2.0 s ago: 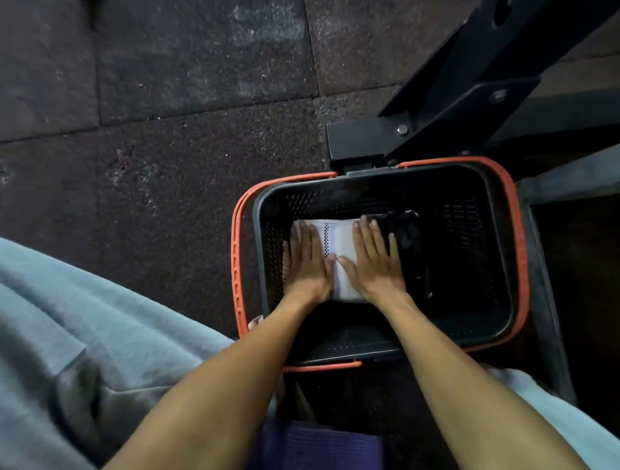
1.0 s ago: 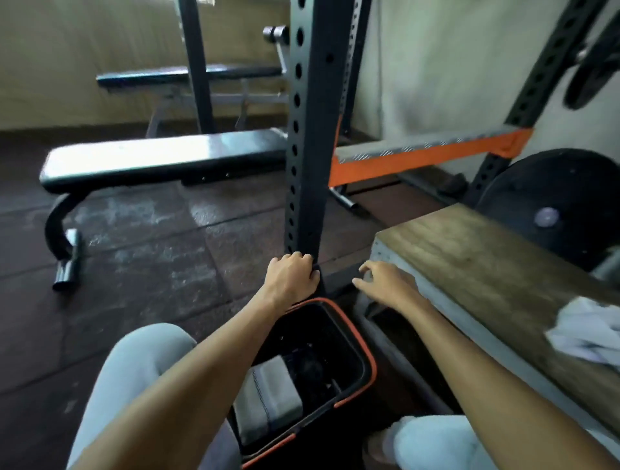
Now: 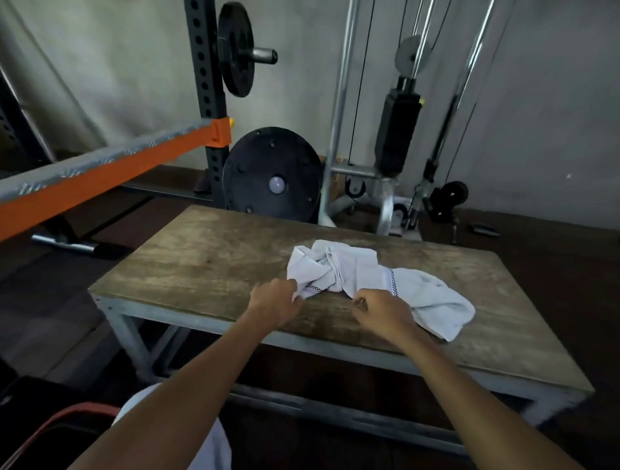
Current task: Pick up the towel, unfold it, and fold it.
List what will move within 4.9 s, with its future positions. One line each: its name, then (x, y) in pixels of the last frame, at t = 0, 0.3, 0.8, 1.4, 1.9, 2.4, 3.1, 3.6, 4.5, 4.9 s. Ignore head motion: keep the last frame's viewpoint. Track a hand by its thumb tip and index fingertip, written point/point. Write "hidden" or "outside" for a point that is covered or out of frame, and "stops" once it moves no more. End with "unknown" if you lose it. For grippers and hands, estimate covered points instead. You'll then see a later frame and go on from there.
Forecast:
white towel with checkered stripe: (331, 268) (322, 265) (317, 260) (315, 239) (300, 164) (342, 148) (326, 52) (314, 263) (304, 308) (308, 313)
left hand: (301, 293)/(292, 285) (294, 277)/(289, 283) (289, 210)/(282, 213) (260, 189)/(249, 198) outside outside outside (177, 275)/(169, 275) (235, 248)/(234, 253) (240, 249)/(239, 248)
right hand: (351, 300)/(350, 299) (325, 274)/(316, 259) (328, 187)/(327, 192) (379, 119)/(375, 125) outside outside outside (442, 267)/(443, 262) (340, 237)/(338, 238) (338, 248)/(333, 244)

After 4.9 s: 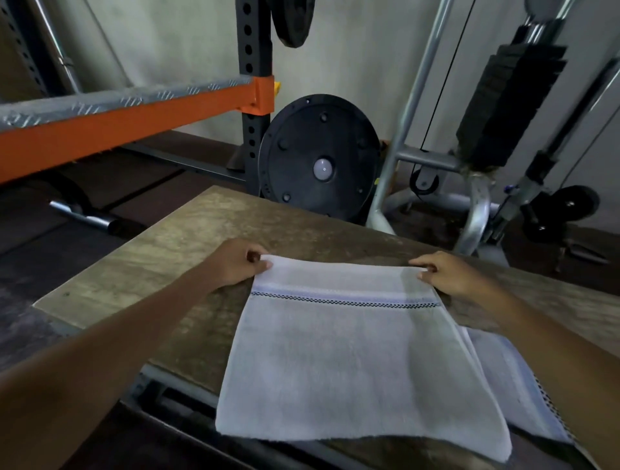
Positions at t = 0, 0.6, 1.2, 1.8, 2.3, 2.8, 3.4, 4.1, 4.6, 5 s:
white towel with checkered stripe: (354, 354) (376, 323) hidden (545, 378) (501, 431) (430, 415) (398, 360) (403, 363) (463, 255) (504, 332)
left hand: (269, 261)/(269, 259) (259, 216)/(265, 209) unknown
right hand: (418, 276)/(408, 267) (533, 206)/(520, 212) unknown

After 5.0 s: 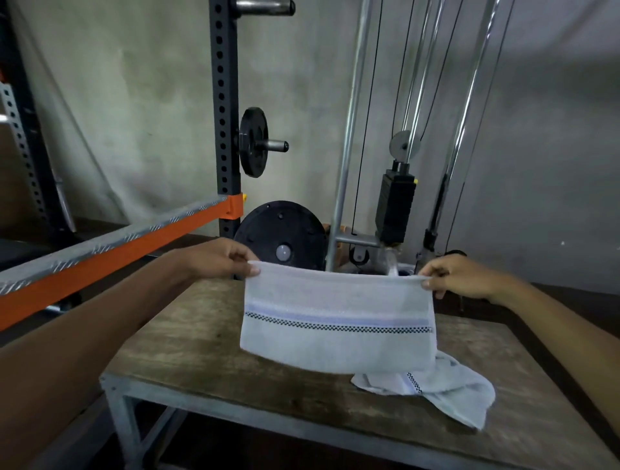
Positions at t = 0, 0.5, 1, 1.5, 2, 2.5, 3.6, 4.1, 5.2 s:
white towel with checkered stripe: (339, 318) (305, 312) (298, 370) (294, 370) (292, 372) (288, 375) (328, 359) (336, 365) (303, 392)
left hand: (260, 272)/(261, 273) (238, 295)/(240, 295) (222, 403)/(230, 394) (276, 358)/(271, 335) (249, 367)/(241, 345) (213, 368)/(207, 368) (338, 373)/(332, 361) (373, 393)/(372, 386) (285, 392)/(264, 383)
right hand: (421, 280)/(418, 281) (375, 299)/(372, 297) (382, 412)/(371, 403) (298, 354)/(302, 338) (322, 364)/(336, 342) (287, 344)/(293, 341) (331, 320)/(331, 315) (355, 342)/(354, 336) (314, 377)/(320, 356)

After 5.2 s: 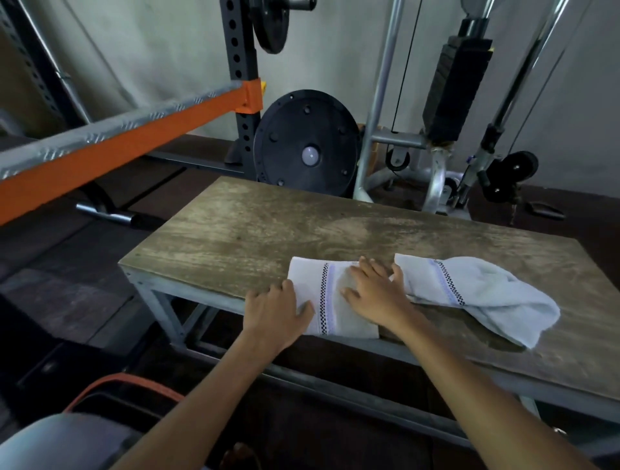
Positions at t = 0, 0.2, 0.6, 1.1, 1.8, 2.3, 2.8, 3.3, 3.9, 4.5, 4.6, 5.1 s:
white towel with checkered stripe: (329, 298) (330, 296) (330, 268) (324, 268) (324, 269) (324, 268) (330, 268) (314, 268) stops
left hand: (309, 297)/(287, 286) (322, 288)/(313, 261) (312, 255)/(307, 239) (303, 275)/(301, 278) (306, 282)/(294, 299) (301, 272)/(289, 297) (317, 264)/(314, 243) (322, 262)/(316, 240) stops
right hand: (342, 283)/(349, 263) (332, 286)/(349, 263) (337, 257)/(347, 240) (321, 258)/(329, 240) (323, 257)/(329, 241) (323, 258)/(328, 242) (337, 259)/(350, 242) (346, 279)/(351, 280) (328, 269)/(343, 282) (332, 286)/(349, 286) (331, 285)/(343, 280) (331, 286)/(341, 295)

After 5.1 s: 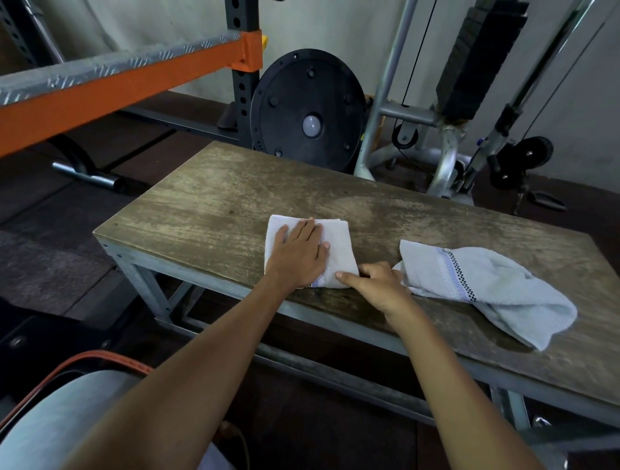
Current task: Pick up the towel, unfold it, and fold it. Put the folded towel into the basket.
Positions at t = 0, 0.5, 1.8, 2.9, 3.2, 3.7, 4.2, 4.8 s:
white towel with checkered stripe: (311, 252) (313, 253) (310, 251) (288, 206) (141, 245) outside outside outside
left hand: (323, 242)/(317, 223) (322, 242)/(315, 221) (284, 235)/(265, 212) (194, 158)/(208, 159) outside/(30, 203) outside outside outside
right hand: (333, 272)/(342, 282) (358, 271)/(366, 293) (334, 233)/(353, 240) (342, 153)/(342, 177) (197, 169)/(215, 189) outside outside outside

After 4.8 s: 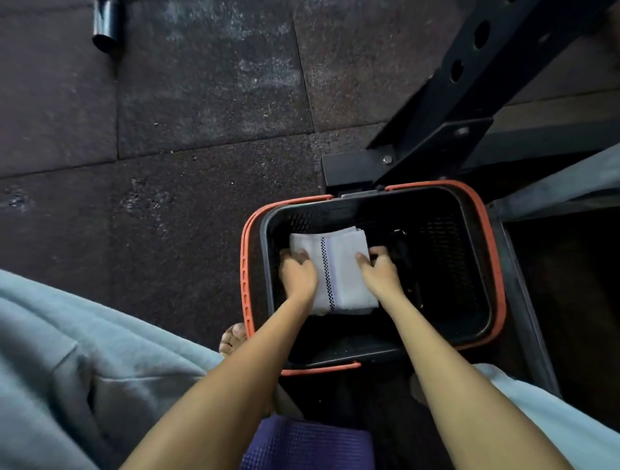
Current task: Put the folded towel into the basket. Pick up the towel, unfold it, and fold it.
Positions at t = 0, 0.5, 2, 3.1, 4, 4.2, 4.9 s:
white towel with checkered stripe: (334, 270) (338, 271) (345, 285) hidden hidden hidden hidden
left hand: (300, 254)/(293, 252) (299, 235)/(304, 233) (346, 258)/(330, 239) unknown
right hand: (358, 254)/(369, 250) (360, 235)/(359, 234) (371, 266)/(384, 237) unknown

